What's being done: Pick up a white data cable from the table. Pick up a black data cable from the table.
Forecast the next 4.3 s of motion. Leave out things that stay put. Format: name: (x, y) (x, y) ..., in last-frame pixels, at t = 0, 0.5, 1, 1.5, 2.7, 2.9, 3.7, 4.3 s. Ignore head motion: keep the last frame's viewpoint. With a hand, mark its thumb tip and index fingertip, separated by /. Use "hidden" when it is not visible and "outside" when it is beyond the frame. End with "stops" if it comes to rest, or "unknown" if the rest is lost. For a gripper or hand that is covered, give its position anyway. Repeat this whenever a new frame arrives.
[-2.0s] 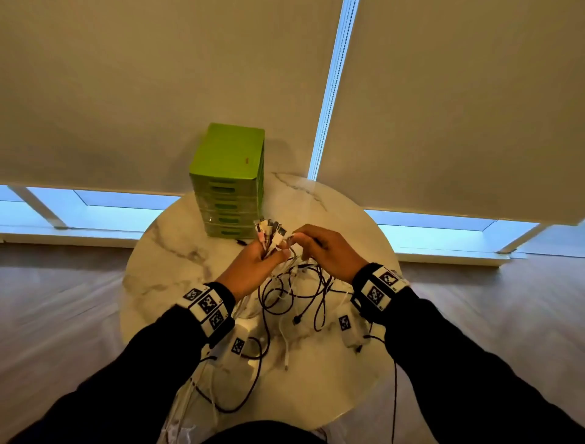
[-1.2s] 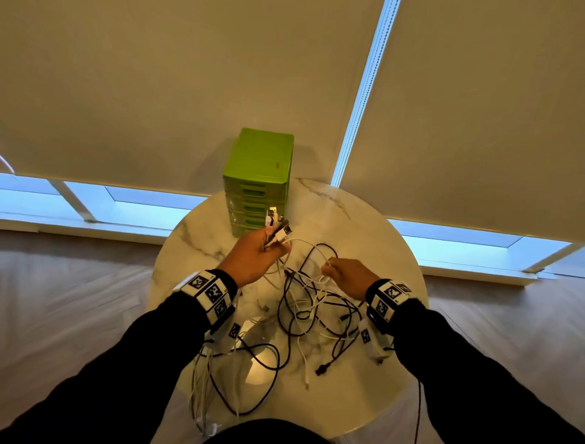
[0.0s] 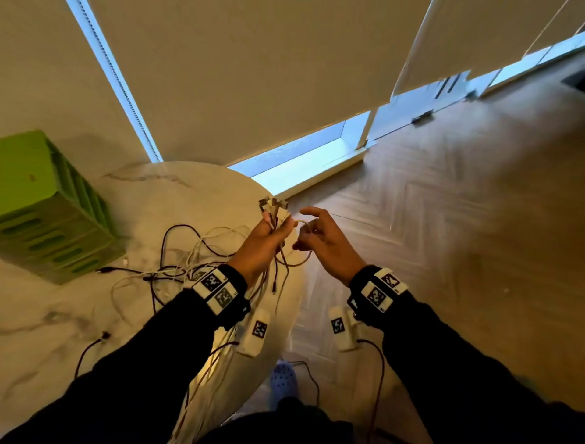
bundle of white data cables: (273, 225) (262, 217) (229, 211) (222, 214) (251, 200) (283, 203) (365, 169) (270, 196)
white data cable: (306, 252) (281, 274) (260, 232) hidden hidden hidden hidden hidden
left hand: (291, 217)/(296, 216) (273, 204)/(278, 216) (237, 195)/(242, 206) (228, 206)/(240, 212) (262, 189)/(275, 198) (303, 195)/(306, 195) (354, 216)/(353, 209) (272, 174)/(298, 192)
right hand: (302, 233)/(298, 213) (292, 256)/(290, 220) (267, 236)/(262, 212) (209, 266)/(193, 239) (242, 244)/(241, 213) (282, 209)/(274, 230) (360, 173)/(371, 181) (266, 259)/(283, 260)

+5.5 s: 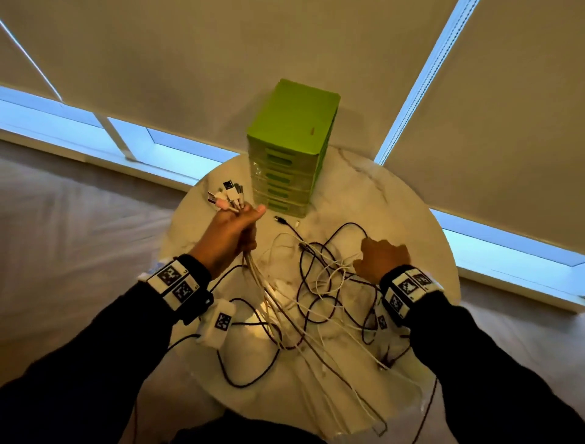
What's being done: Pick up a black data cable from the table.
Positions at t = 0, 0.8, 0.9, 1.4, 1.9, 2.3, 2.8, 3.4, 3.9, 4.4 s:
bundle of white data cables: (239, 218) (229, 227) (235, 226) (261, 233) (274, 238) (277, 233) (277, 230) (234, 197) (257, 225) (219, 187)
white data cable: (346, 267) (276, 240) (278, 233) (287, 252) (293, 254) (310, 241) (297, 253) (286, 283) (288, 228) (286, 295)
left hand: (260, 210)/(242, 221) (250, 223)/(235, 234) (255, 216)/(241, 231) (271, 239)/(276, 238) (293, 243)/(296, 251) (297, 239)/(302, 228) (288, 211)/(301, 240) (243, 170)/(242, 203) (274, 210)/(277, 241) (219, 154)/(230, 183)
right hand: (356, 258)/(366, 251) (289, 246)/(305, 256) (286, 240)/(306, 251) (287, 252)/(301, 251) (296, 233)/(300, 235) (317, 231)/(316, 234) (299, 251)/(306, 249) (300, 282)/(309, 306) (299, 224)/(296, 248) (302, 292)/(311, 319)

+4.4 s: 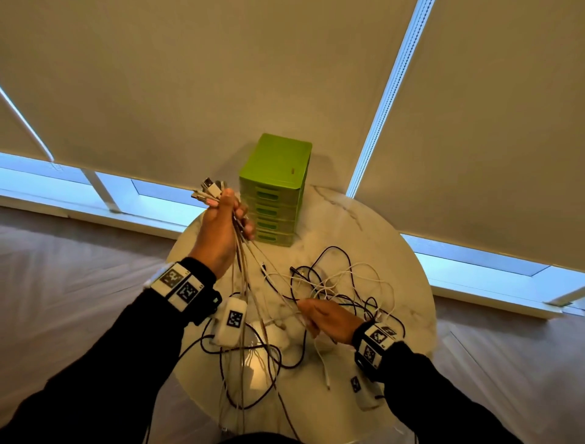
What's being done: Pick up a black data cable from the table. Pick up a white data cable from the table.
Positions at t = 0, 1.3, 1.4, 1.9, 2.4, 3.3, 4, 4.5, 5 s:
bundle of white data cables: (228, 212) (278, 226) (301, 231) (394, 251) (435, 285) (428, 281) (365, 232) (472, 289) (550, 398)
white data cable: (288, 293) (337, 275) (350, 272) (484, 324) (438, 340) hidden hidden hidden hidden
left hand: (227, 188)/(237, 209) (298, 214)/(292, 235) (322, 225)/(310, 243) (412, 246)/(417, 258) (453, 279)/(454, 293) (446, 271)/(448, 295) (388, 209)/(388, 227) (494, 264)/(481, 278) outside/(584, 418)
right hand: (298, 301)/(308, 325) (349, 277)/(347, 285) (357, 278)/(352, 264) (468, 334)/(468, 345) (449, 343)/(437, 335) (408, 364)/(414, 299) (395, 367)/(413, 390) (442, 419)/(473, 392) (545, 402)/(519, 387)

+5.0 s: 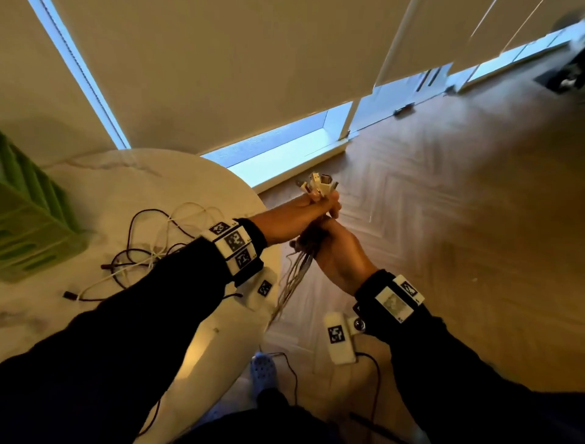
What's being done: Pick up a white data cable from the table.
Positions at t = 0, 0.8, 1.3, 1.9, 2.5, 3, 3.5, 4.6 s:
bundle of white data cables: (317, 215) (358, 186) (235, 217) outside outside outside outside outside
white data cable: hidden (158, 269) (158, 269) (158, 269) (141, 293) (86, 279) (62, 299) (92, 310)
left hand: (335, 193)/(338, 211) (346, 260)/(340, 249) (237, 199)/(261, 200) outside outside outside outside/(5, 292) outside
right hand: (317, 220)/(301, 223) (359, 187)/(360, 198) (240, 240)/(246, 251) (98, 363)/(132, 345) (127, 341)/(123, 336) (47, 287)/(32, 289) (27, 309)/(37, 318) (96, 310)/(133, 322)

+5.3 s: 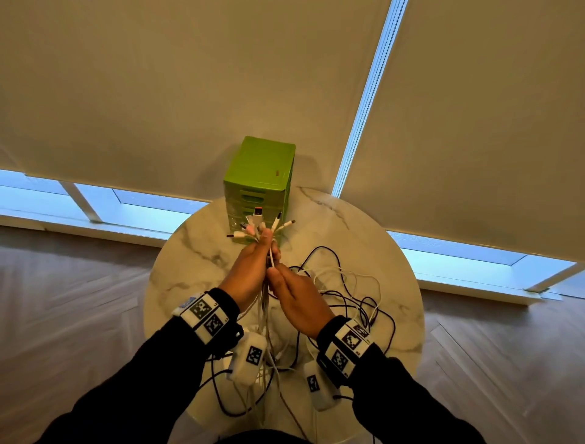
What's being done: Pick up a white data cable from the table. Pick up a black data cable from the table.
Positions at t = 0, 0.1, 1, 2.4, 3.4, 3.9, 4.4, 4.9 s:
bundle of white data cables: (261, 245) (254, 240) (268, 244) (408, 271) (369, 256) (389, 273) (385, 268) (407, 252)
white data cable: (272, 264) (269, 270) (278, 263) (443, 299) (413, 340) hidden hidden hidden
left hand: (268, 227)/(277, 255) (254, 219)/(264, 244) (280, 228)/(289, 232) (421, 255)/(419, 278) (377, 239)/(377, 257) (408, 260)/(402, 285) (402, 247)/(404, 267) (431, 228)/(427, 242)
right hand: (270, 269)/(268, 287) (272, 275)/(276, 301) (273, 266)/(276, 283) (445, 330)/(431, 342) (423, 381)/(423, 381) (347, 312)/(336, 310) (384, 352)/(395, 366) (440, 388)/(450, 402)

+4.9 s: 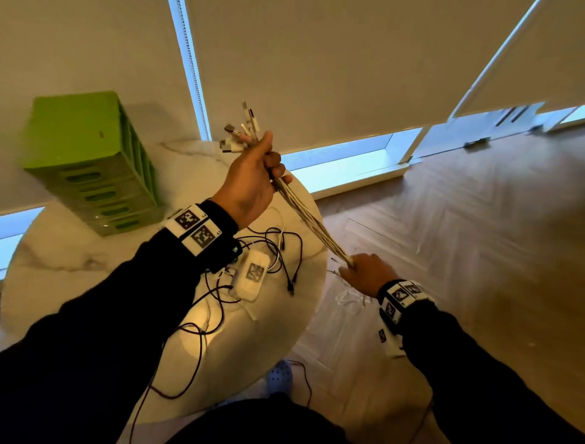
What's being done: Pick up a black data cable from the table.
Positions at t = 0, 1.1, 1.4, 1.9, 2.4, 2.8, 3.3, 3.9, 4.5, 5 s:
bundle of white data cables: (269, 169) (406, 207) (442, 199) (440, 197) (377, 198) (247, 219) (170, 213) (145, 259) (134, 266) (135, 271)
left hand: (271, 136)/(270, 152) (401, 257)/(406, 239) (409, 246)/(419, 232) (403, 236)/(397, 241) (381, 210)/(382, 204) (245, 201)/(264, 223) (165, 181)/(170, 198) (144, 231)/(145, 249) (137, 242)/(137, 261) (136, 248)/(133, 268)
right hand: (340, 271)/(350, 277) (398, 213)/(399, 219) (434, 200)/(440, 205) (434, 194)/(438, 201) (373, 201)/(374, 210) (248, 259)/(252, 278) (207, 305)/(232, 302) (251, 306)/(250, 310) (248, 250)/(249, 255) (226, 283)/(209, 273)

